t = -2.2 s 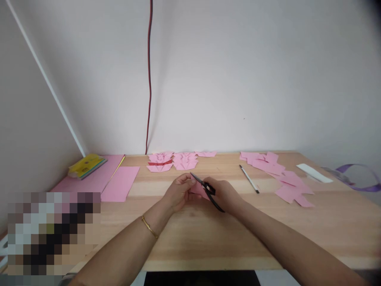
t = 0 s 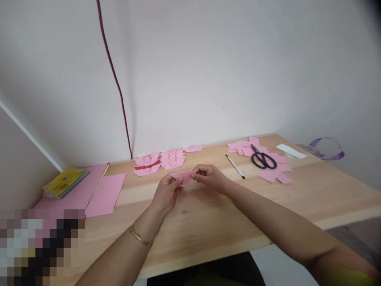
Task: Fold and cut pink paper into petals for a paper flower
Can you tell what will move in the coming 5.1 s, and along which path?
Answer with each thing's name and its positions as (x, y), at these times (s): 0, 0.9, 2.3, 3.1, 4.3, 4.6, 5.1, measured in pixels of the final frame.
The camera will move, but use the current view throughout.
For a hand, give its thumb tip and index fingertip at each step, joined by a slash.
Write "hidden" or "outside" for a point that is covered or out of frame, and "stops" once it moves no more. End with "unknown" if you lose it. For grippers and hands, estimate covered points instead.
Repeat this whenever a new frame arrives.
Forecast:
folded pink paper triangle: (184, 176) (183, 179) (182, 176) (179, 172) stops
left hand: (185, 178)/(182, 175) (180, 175)/(180, 177) (178, 173)/(178, 174) (184, 177)/(179, 183) (182, 176)/(179, 182) (184, 178)/(183, 182) (182, 178)/(179, 181)
right hand: (190, 177)/(193, 179) (187, 175)/(189, 178) (189, 173)/(189, 173) (188, 170)/(187, 180) (196, 161)/(197, 166) (184, 178)/(187, 182) (189, 172)/(192, 176)

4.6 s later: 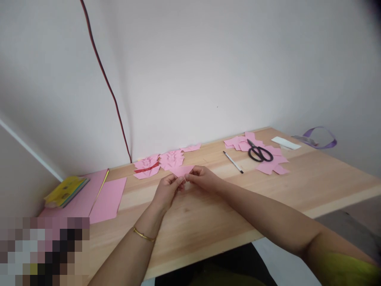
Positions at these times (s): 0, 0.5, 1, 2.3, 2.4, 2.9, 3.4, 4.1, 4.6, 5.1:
folded pink paper triangle: (180, 171) (178, 171) (183, 171) (183, 175) (183, 177) (181, 178) (180, 178) (184, 181) (183, 176) (182, 179)
left hand: (184, 177)/(184, 182) (182, 177)/(179, 180) (175, 173)/(171, 179) (179, 175)/(179, 176) (181, 176)/(181, 178) (175, 172)/(177, 178) (171, 169)/(175, 176) (184, 178)/(185, 181) (178, 174)/(178, 171) (178, 179)/(178, 182)
right hand: (184, 177)/(187, 181) (188, 171)/(191, 174) (185, 178)/(188, 182) (186, 176)/(188, 175) (186, 176)/(187, 175) (187, 173)/(190, 175) (189, 173)/(190, 174) (186, 179)/(187, 181) (190, 171)/(192, 172) (187, 175)/(189, 177)

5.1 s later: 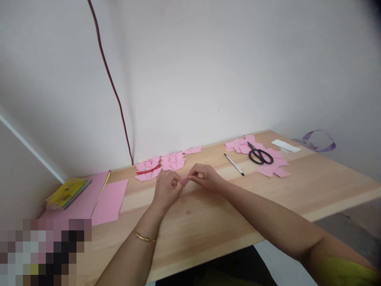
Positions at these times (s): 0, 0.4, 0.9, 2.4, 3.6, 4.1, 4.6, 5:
folded pink paper triangle: (184, 181) (184, 178) (185, 172) stops
left hand: (180, 181)/(180, 184) (172, 180)/(174, 180) (174, 175)/(173, 171) (187, 181)/(187, 181) (186, 181)/(186, 182) (186, 181)/(185, 181) (186, 182)/(186, 183) (174, 176)/(172, 179)
right hand: (189, 177)/(190, 179) (192, 173)/(194, 174) (195, 167)/(196, 170) (187, 179)/(186, 181) (193, 167)/(195, 172) (187, 178)/(187, 179) (186, 183)/(182, 184) (187, 181)/(184, 182)

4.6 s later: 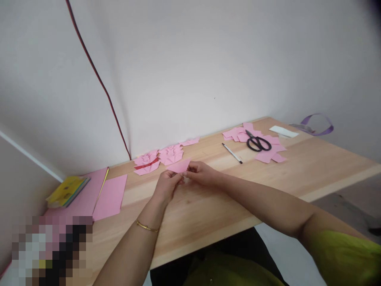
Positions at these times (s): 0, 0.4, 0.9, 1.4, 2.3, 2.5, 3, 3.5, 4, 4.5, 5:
folded pink paper triangle: (179, 167) (181, 165) (181, 165) (183, 168) (184, 175) (182, 171) (182, 173) (183, 164) (181, 168) stops
left hand: (185, 174)/(184, 175) (172, 169)/(171, 172) (169, 167)/(166, 170) (179, 169)/(177, 170) (183, 172)/(183, 174) (176, 169)/(174, 171) (177, 169)/(176, 171) (173, 166)/(173, 167) (184, 173)/(184, 170) stops
right hand: (184, 175)/(181, 176) (185, 172)/(183, 173) (186, 172)/(185, 173) (186, 171)/(184, 169) (189, 173)/(190, 173) (197, 165)/(197, 165) (188, 168)/(189, 169) (191, 160)/(193, 162) (185, 173)/(186, 172) (189, 162)/(191, 167) (186, 170)/(184, 168)

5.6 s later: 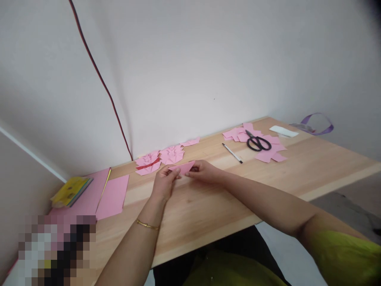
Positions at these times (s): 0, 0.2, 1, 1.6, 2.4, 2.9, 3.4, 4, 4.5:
folded pink paper triangle: (185, 168) (184, 169) (183, 170) (183, 166) (191, 175) (189, 172) (186, 179) (179, 172) (175, 168)
left hand: (180, 169)/(179, 169) (179, 169)/(178, 169) (174, 173)/(176, 174) (168, 166)/(167, 162) (185, 175)/(184, 177) (183, 174)/(182, 176) (184, 173)/(183, 175) (172, 164)/(169, 172) (184, 174)/(183, 172)
right hand: (186, 175)/(183, 172) (188, 167)/(188, 166) (188, 166)/(192, 168) (191, 161)/(194, 163) (185, 173)/(188, 174) (193, 155)/(195, 160) (185, 177)/(188, 180) (188, 170)/(191, 173) (187, 168)/(191, 171)

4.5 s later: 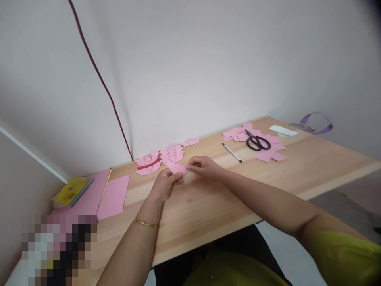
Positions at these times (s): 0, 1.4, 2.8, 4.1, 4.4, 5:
left hand: (184, 174)/(183, 172) (183, 174)/(182, 174) (172, 169)/(171, 172) (173, 166)/(174, 170) (168, 162)/(172, 171) (185, 172)/(185, 172)
right hand: (187, 168)/(191, 170) (187, 169)/(192, 171) (188, 174)/(184, 174) (195, 165)/(194, 166) (194, 166)/(194, 167) (185, 171)/(187, 172)

